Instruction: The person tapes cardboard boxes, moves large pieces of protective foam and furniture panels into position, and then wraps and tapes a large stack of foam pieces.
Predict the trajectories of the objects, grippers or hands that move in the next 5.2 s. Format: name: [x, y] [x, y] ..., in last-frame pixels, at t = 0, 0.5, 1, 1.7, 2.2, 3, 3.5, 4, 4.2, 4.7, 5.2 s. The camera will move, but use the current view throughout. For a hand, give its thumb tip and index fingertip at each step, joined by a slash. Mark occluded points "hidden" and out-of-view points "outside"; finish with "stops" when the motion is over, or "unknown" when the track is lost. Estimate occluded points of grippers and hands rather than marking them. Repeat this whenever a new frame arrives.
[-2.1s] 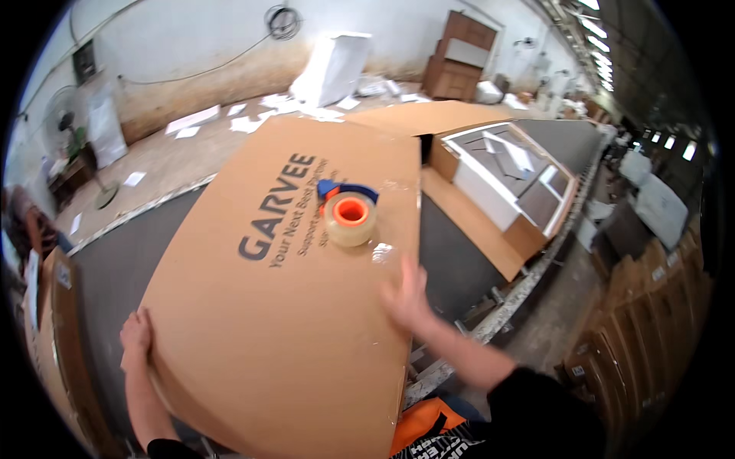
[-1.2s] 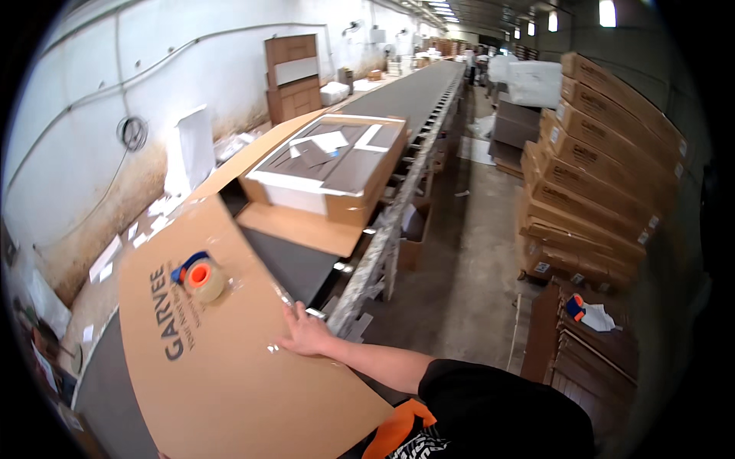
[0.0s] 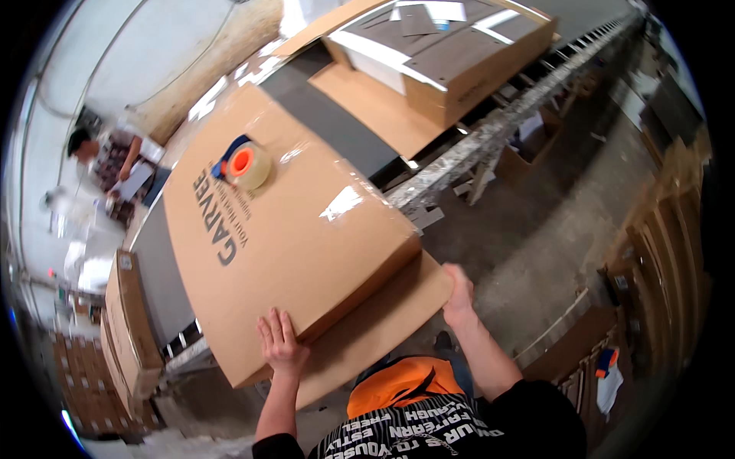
closed GARVEE cardboard box: [287, 241] [253, 237] [253, 238] [262, 248] [245, 260] [217, 287] [200, 289] [204, 305] [187, 328] stops
blue and orange tape dispenser: [243, 164] [243, 164] [323, 175] [438, 291] [414, 352] [285, 394] [210, 341] [318, 417] [277, 415] [264, 418] [265, 415]
left hand: [295, 329]/[279, 312] [367, 294]/[369, 258] [389, 299]/[386, 253] [367, 294]/[370, 258] [298, 346]/[281, 313] [269, 367]/[239, 344] [268, 370]/[233, 344] [260, 371]/[230, 351] [234, 397]/[246, 389] [225, 414]/[238, 408] [249, 400]/[254, 402]
right hand: [448, 264]/[440, 264] [321, 168]/[313, 124] [323, 173]/[320, 155] [440, 303]/[441, 285] [408, 359]/[410, 345] [270, 405]/[261, 374] [197, 357]/[179, 320] [314, 427]/[305, 398] [275, 440]/[263, 395] [271, 434]/[232, 415] [270, 434]/[238, 422]

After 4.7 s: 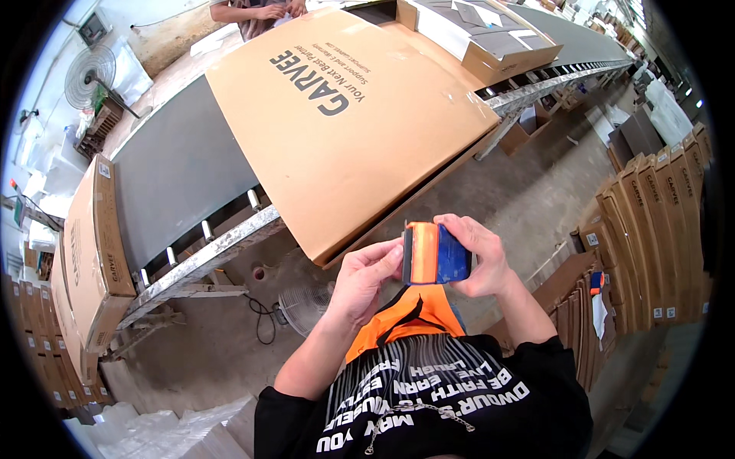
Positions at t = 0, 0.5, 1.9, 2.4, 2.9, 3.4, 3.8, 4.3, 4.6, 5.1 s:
closed GARVEE cardboard box: [350, 126] [350, 126] [350, 136] [409, 94] [435, 75] [384, 101] [329, 149] [334, 178] [327, 183] [319, 207]
blue and orange tape dispenser: [434, 254] [413, 267] [420, 279] [507, 175] [499, 204] [430, 211] [298, 297] [234, 278] [277, 329] [232, 301]
left hand: [398, 247]/[410, 238] [387, 252]/[394, 253] [308, 270]/[333, 254] [429, 192]/[422, 149] [432, 178]/[426, 134] [451, 167]/[450, 166] [357, 232]/[362, 225] [271, 285]/[288, 278] [260, 281]/[294, 273] [265, 294]/[285, 288]
right hand: [453, 268]/[444, 218] [434, 284]/[420, 253] [424, 267]/[413, 266] [522, 166]/[499, 161] [507, 203]/[481, 189] [442, 213]/[440, 194] [304, 302]/[322, 273] [231, 275]/[243, 270] [282, 330]/[287, 305] [228, 302]/[241, 288]

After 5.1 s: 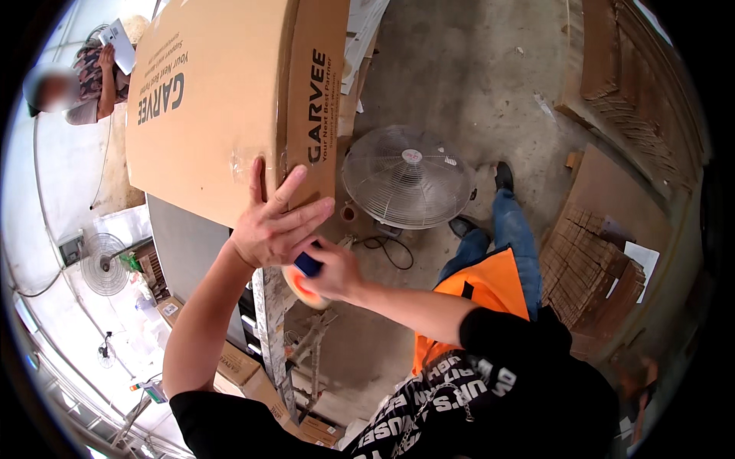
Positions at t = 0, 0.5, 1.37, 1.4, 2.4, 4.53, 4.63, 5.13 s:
closed GARVEE cardboard box: [230, 98] [224, 67] outside outside [210, 19] hidden hidden hidden
blue and orange tape dispenser: [307, 277] [403, 254] outside outside outside hidden hidden hidden
left hand: [313, 242]/[326, 215] [334, 233]/[333, 189] outside outside [347, 5]/[311, 8] unknown
right hand: [304, 281]/[305, 255] [409, 260]/[394, 247] outside outside outside unknown

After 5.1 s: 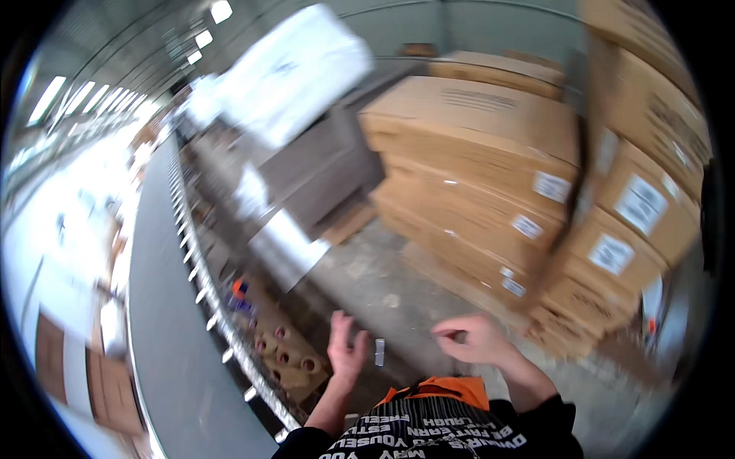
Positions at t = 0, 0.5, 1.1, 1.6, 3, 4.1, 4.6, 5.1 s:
plastic bag of foam sheets: [252, 190] [252, 190] [252, 190] [252, 190] [256, 178] [221, 165] [215, 175] [214, 165]
left hand: [374, 341]/[365, 328] [307, 318]/[298, 310] [250, 279]/[245, 278] [212, 233]/[209, 231] [193, 230]/[194, 235] [217, 167]/[215, 163] [197, 187]/[197, 188] [206, 176]/[204, 179]

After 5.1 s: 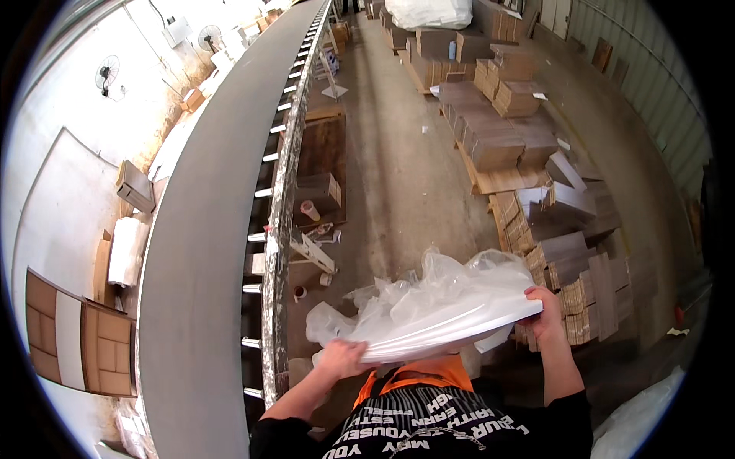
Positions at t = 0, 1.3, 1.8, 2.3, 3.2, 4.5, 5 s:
plastic bag of foam sheets: [423, 304] [408, 290] [409, 286] [375, 299] hidden hidden hidden
white foam sheet: hidden [445, 288] [255, 131] hidden outside hidden hidden
left hand: [375, 368]/[364, 348] [337, 303]/[317, 287] unknown
right hand: [532, 295]/[528, 289] [580, 254]/[570, 264] [498, 259]/[502, 230] [408, 293]/[388, 279] outside unknown

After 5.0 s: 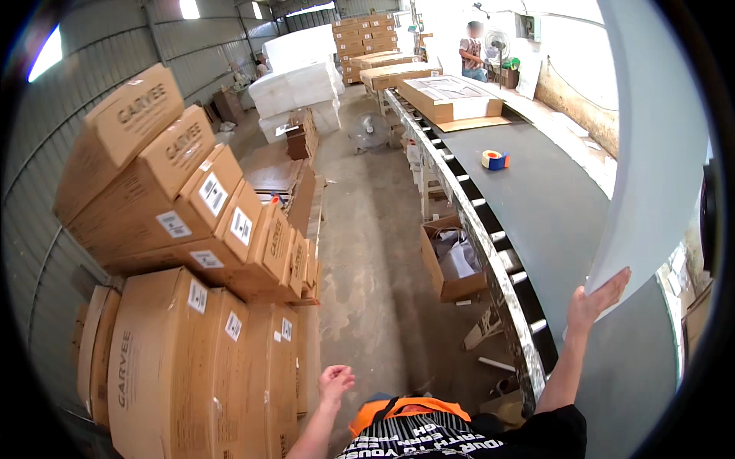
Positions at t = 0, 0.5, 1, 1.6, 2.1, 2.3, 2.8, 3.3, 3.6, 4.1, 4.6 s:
white foam sheet: [649, 161] [500, 74] [445, 60] [427, 60] [440, 87] [440, 90] [443, 94] [439, 93] [440, 93] [437, 89] [442, 91]
left hand: [349, 369]/[346, 368] [371, 230]/[370, 233] [345, 183]/[343, 185] [351, 143]/[350, 146] [363, 123]/[362, 125] [371, 113]/[370, 114] [404, 82]/[404, 80] [406, 89]/[403, 90] [404, 87]/[400, 88] [406, 90]/[411, 87] [413, 91]/[418, 87]
right hand: [591, 290]/[627, 267] [516, 160]/[516, 121] [462, 109]/[457, 85] [443, 88]/[439, 72] [435, 110]/[439, 100] [432, 109]/[436, 101] [431, 114]/[437, 106] [454, 113]/[463, 117] [445, 113]/[456, 117] [425, 104]/[438, 106] [431, 108]/[445, 107]

